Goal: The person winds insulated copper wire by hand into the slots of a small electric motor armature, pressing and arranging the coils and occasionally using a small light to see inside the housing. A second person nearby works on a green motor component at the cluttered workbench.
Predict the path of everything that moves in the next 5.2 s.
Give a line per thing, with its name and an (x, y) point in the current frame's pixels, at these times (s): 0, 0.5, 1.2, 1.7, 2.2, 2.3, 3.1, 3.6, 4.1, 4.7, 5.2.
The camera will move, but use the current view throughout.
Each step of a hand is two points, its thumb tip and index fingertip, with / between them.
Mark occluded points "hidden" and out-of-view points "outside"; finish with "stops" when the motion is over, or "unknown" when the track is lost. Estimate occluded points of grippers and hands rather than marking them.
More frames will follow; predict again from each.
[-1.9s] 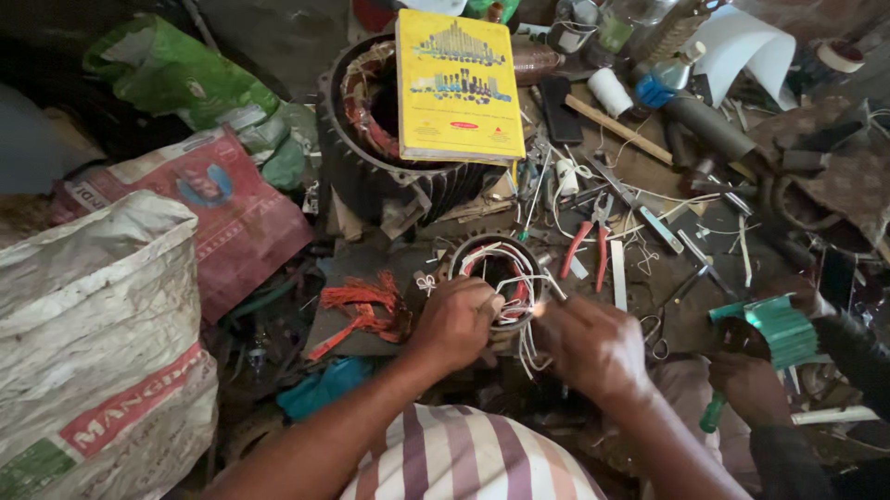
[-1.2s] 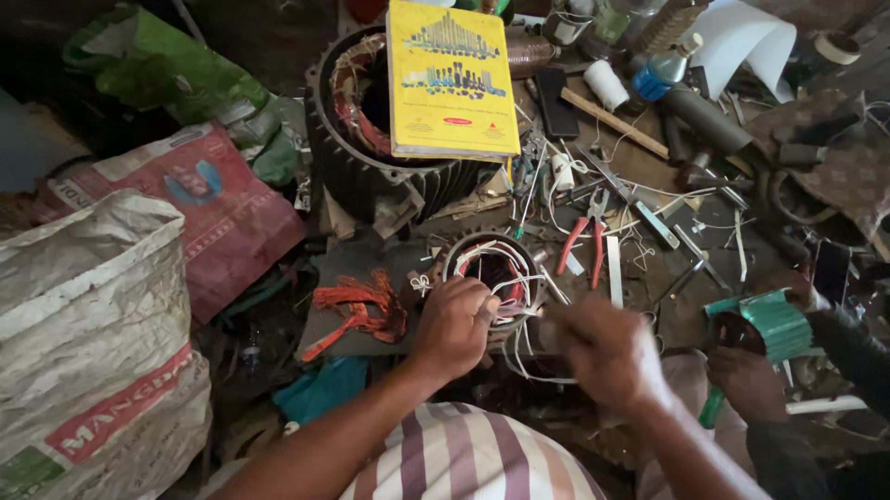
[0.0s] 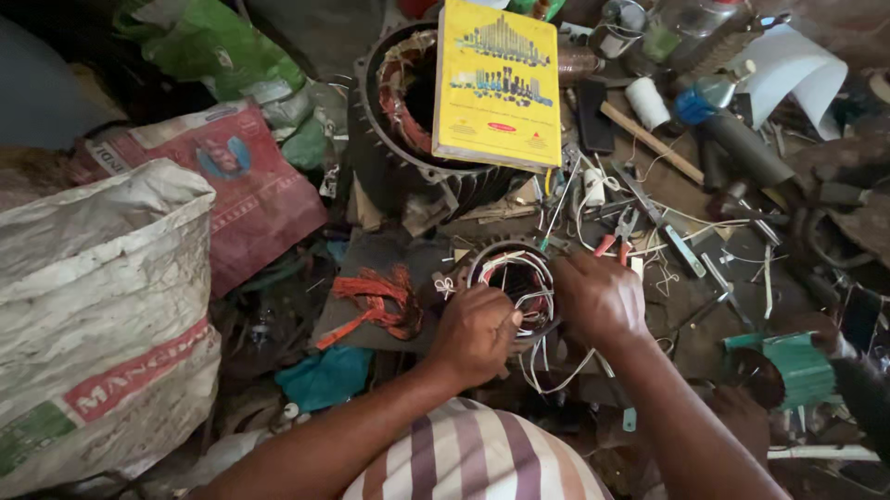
white binding cord: (540, 340) (545, 332) (554, 321) (578, 320) (553, 317) (543, 319) (532, 334) (527, 334) (567, 300) (551, 324) (520, 299)
left hand: (518, 315)/(500, 325) (518, 316)/(500, 327) (513, 312)/(499, 321) (538, 281)/(518, 290) (508, 273)/(488, 297) (507, 276)/(488, 301) (508, 286)/(489, 310) (508, 287)/(488, 310) (498, 281)/(480, 306) (490, 266)/(471, 290) (504, 260)/(486, 284)
right hand: (562, 283)/(555, 269) (560, 259)/(555, 249) (548, 253)/(554, 237) (629, 392)/(624, 357) (578, 351)/(582, 352) (566, 359)/(575, 364) (552, 378)/(559, 377) (559, 361)/(566, 362) (635, 313)/(640, 311) (673, 305)/(673, 292) (537, 348)/(534, 297)

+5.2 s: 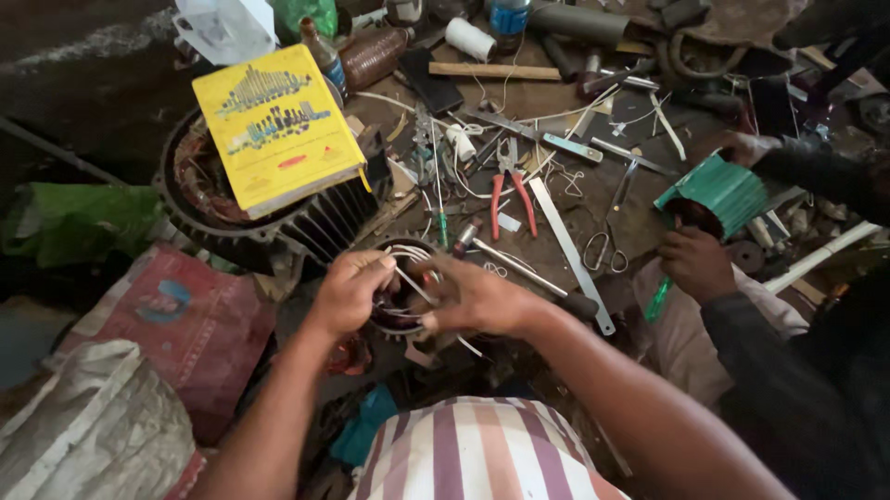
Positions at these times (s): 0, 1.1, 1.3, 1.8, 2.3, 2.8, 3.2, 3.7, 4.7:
white binding cord: (417, 287) (425, 248) (463, 206) (536, 170) (578, 213) (445, 286) (439, 291) (426, 293) (426, 294)
left hand: (388, 262)/(388, 290) (381, 273)/(384, 302) (377, 282)/(382, 309) (380, 297)/(390, 317) (403, 306)/(409, 315) (398, 295)/(414, 300) (396, 289)/(416, 293) (409, 298)/(407, 314) (407, 305)/(404, 320)
right hand: (439, 325)/(427, 279) (472, 221)/(479, 161) (539, 144)/(537, 132) (645, 164)/(639, 163) (668, 256)/(667, 251) (585, 213)/(581, 202) (491, 281)/(489, 269) (451, 306)/(444, 292) (433, 249)/(421, 245)

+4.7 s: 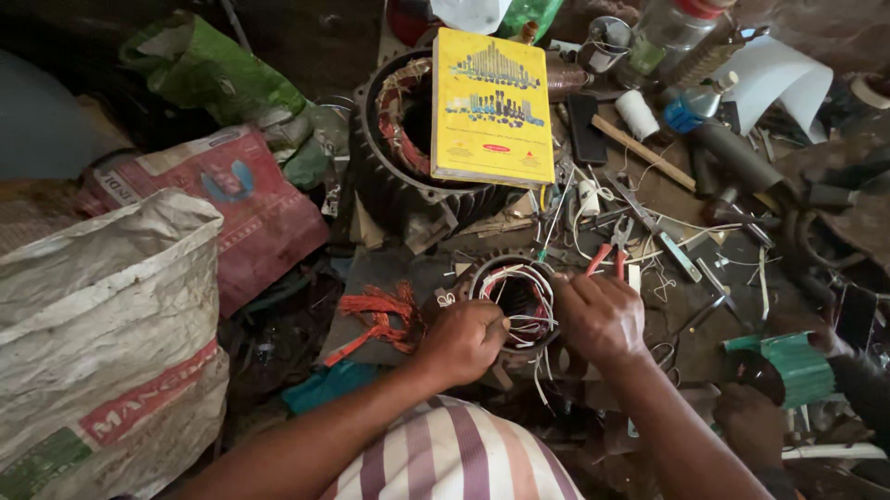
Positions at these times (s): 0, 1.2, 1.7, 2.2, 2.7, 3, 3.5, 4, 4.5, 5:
white binding cord: (531, 322) (532, 322) (548, 301) (562, 282) (567, 232) (537, 248) (535, 254) (527, 328) (524, 290) (526, 280)
left hand: (506, 322)/(492, 332) (508, 324)/(495, 333) (538, 281)/(522, 290) (527, 272)/(514, 290) (526, 248)/(514, 273) (537, 226)/(527, 247) (540, 225)/(529, 243) (539, 233)/(529, 245) (535, 240)/(526, 250) (545, 249)/(538, 258)
right hand: (561, 288)/(556, 279) (553, 272)/(558, 257) (558, 336)/(554, 292) (624, 279)/(621, 281) (620, 185)/(635, 138) (543, 293)/(533, 282) (489, 295)/(492, 299) (659, 364)/(650, 355) (551, 344)/(548, 328) (531, 330)/(524, 291)

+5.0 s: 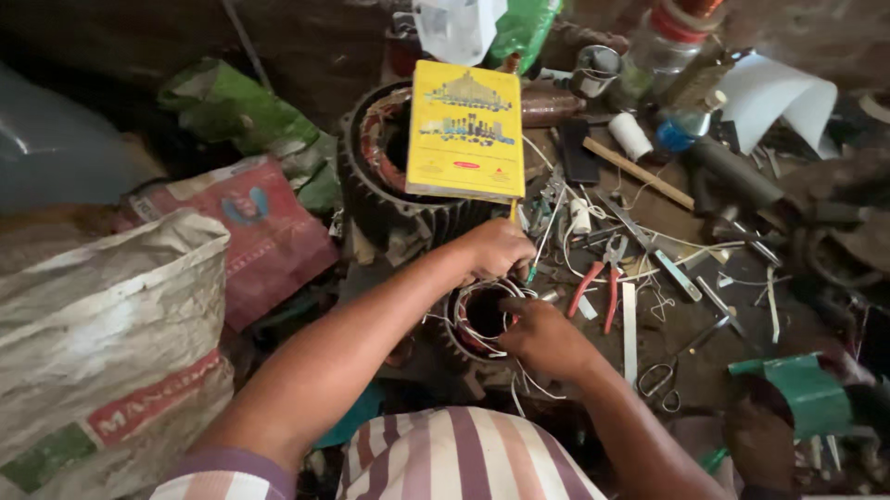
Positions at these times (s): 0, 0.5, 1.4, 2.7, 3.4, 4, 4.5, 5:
white binding cord: (509, 294) (518, 290) (520, 369) (500, 291) (532, 246) (522, 306) (523, 291) (487, 340)
left hand: (529, 264)/(523, 273) (542, 261)/(535, 273) (540, 263)/(533, 280) (479, 269)/(479, 279) (496, 268)/(488, 290) (513, 266)/(506, 293) (516, 269)/(501, 294) (515, 264)/(507, 287)
right hand: (509, 342)/(506, 305) (517, 334)/(503, 312) (632, 372)/(648, 353) (514, 310)/(518, 294) (558, 231)/(554, 229) (534, 342)/(533, 331) (537, 326)/(537, 325) (491, 421)/(481, 415)

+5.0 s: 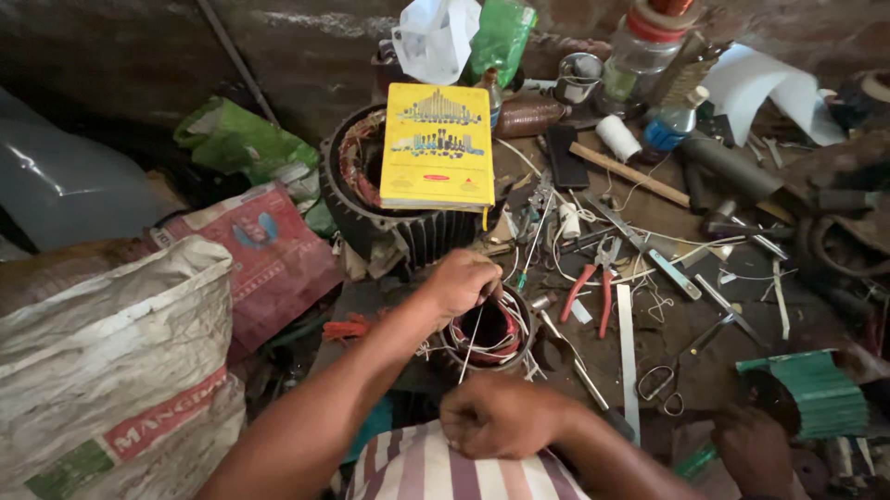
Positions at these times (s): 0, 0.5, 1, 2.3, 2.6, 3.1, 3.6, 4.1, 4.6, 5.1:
white binding cord: (470, 347) (461, 346) (457, 346) (467, 326) stops
left hand: (499, 271)/(493, 294) (493, 256)/(487, 272) (492, 256)/(482, 273) (463, 308)/(471, 284) (461, 305)/(473, 293) (480, 299)/(488, 285) (469, 302)/(477, 279) stops
right hand: (469, 427)/(461, 421) (502, 300)/(499, 282) (481, 288)/(483, 280) (488, 278)/(488, 272) (489, 283)/(492, 280) (496, 286)/(496, 284) (493, 277)/(496, 270) (488, 273)/(492, 273) stops

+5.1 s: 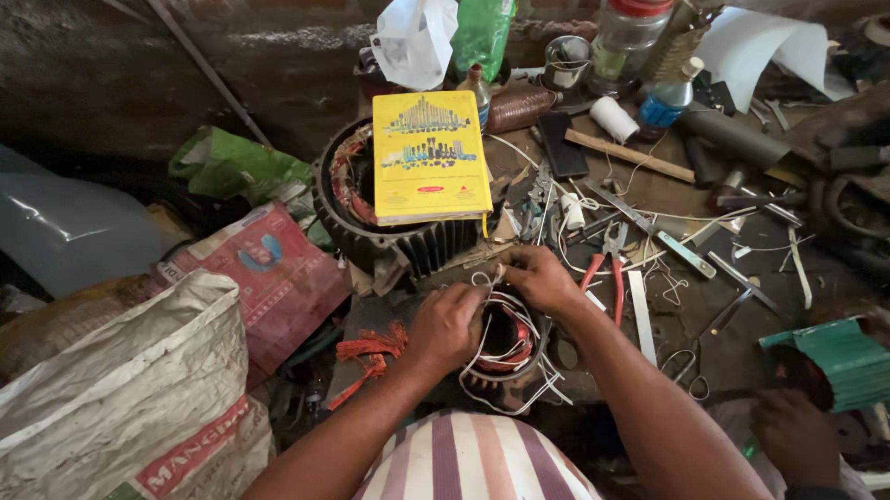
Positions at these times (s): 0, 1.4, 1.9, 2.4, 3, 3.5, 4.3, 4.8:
white binding cord: (481, 339) (484, 346) (503, 350) (531, 345) (517, 358) (530, 365) (540, 350) (547, 355)
small metal hammer with black grip: hidden (595, 364) (595, 364) (595, 364) (595, 364) (595, 364) (620, 342) (656, 378)
left hand: (474, 314)/(486, 291) (479, 307)/(488, 303) (488, 305)/(491, 301) (488, 302)/(491, 296) (493, 300)/(497, 293) (517, 348)/(504, 355) (530, 365)/(509, 374) (531, 388)/(515, 383)
right hand: (496, 269)/(497, 274) (506, 321)/(515, 316) (511, 395)/(513, 400) (552, 355)/(538, 363) (522, 416)/(522, 422) (564, 363)/(565, 374) (619, 358)/(623, 335) (677, 375)/(647, 355)

